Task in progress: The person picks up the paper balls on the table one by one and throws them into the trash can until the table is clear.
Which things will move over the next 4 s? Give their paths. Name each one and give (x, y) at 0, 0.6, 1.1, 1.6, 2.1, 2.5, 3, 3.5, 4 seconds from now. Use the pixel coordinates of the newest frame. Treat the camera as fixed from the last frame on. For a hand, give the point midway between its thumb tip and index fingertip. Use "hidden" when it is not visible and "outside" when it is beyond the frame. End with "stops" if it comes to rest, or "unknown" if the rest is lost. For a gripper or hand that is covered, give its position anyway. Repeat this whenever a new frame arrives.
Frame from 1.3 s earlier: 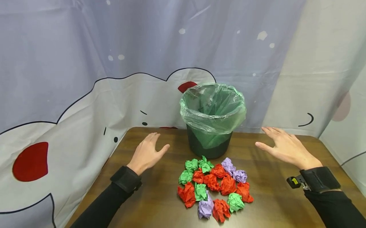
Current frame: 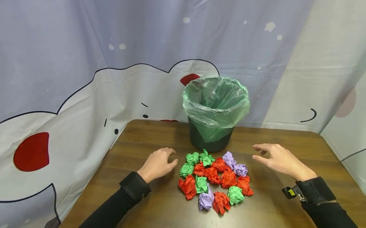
green crumpled paper ball: (187, 170) (187, 170) (187, 169) (185, 166) (180, 158) (179, 138) (176, 101) (192, 82) (199, 72)
left hand: (175, 155) (186, 163) (188, 168) (186, 165) (182, 157) (178, 138) (176, 102) (192, 83) (198, 71)
right hand: (249, 151) (247, 155) (248, 157) (248, 157) (248, 158) (248, 159) (248, 159) (250, 161) (251, 162)

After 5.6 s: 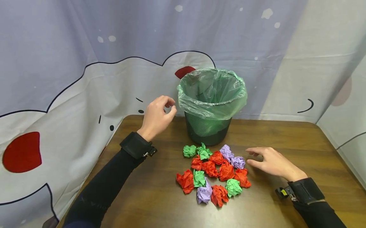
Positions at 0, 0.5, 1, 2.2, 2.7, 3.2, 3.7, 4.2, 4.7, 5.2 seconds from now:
purple crumpled paper ball: (238, 163) (238, 163) (238, 163) (240, 159) (244, 158) (246, 154) (254, 132) (259, 103) (243, 77) (229, 69)

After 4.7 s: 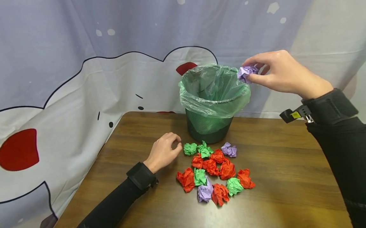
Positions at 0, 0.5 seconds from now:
purple crumpled paper ball: (248, 74) (233, 66)
right hand: (242, 74) (228, 67)

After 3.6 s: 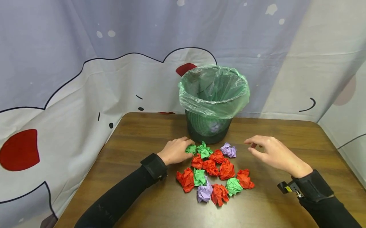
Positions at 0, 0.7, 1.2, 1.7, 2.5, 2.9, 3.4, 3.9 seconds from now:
green crumpled paper ball: (191, 149) (188, 147) (183, 138) (173, 122) (167, 90) (181, 78) (190, 67) (200, 65)
left hand: (192, 148) (188, 146) (185, 137) (175, 120) (170, 88) (182, 76) (191, 66) (199, 66)
right hand: (243, 146) (242, 149) (242, 150) (241, 149) (239, 153) stops

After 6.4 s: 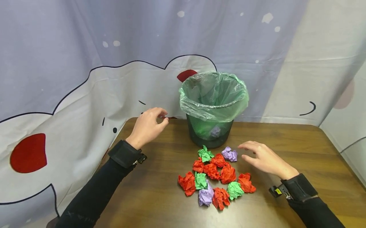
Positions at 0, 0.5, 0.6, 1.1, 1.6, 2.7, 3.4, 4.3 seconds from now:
purple crumpled paper ball: (229, 155) (229, 155) (229, 155) (229, 155) (231, 154) (247, 141) (258, 111) (239, 82)
left hand: (166, 117) (169, 128) (170, 130) (172, 138) (174, 143) (176, 147) (176, 149) (176, 151)
right hand: (237, 151) (233, 150) (231, 150) (227, 153) (227, 153) (243, 140) (255, 112) (235, 84)

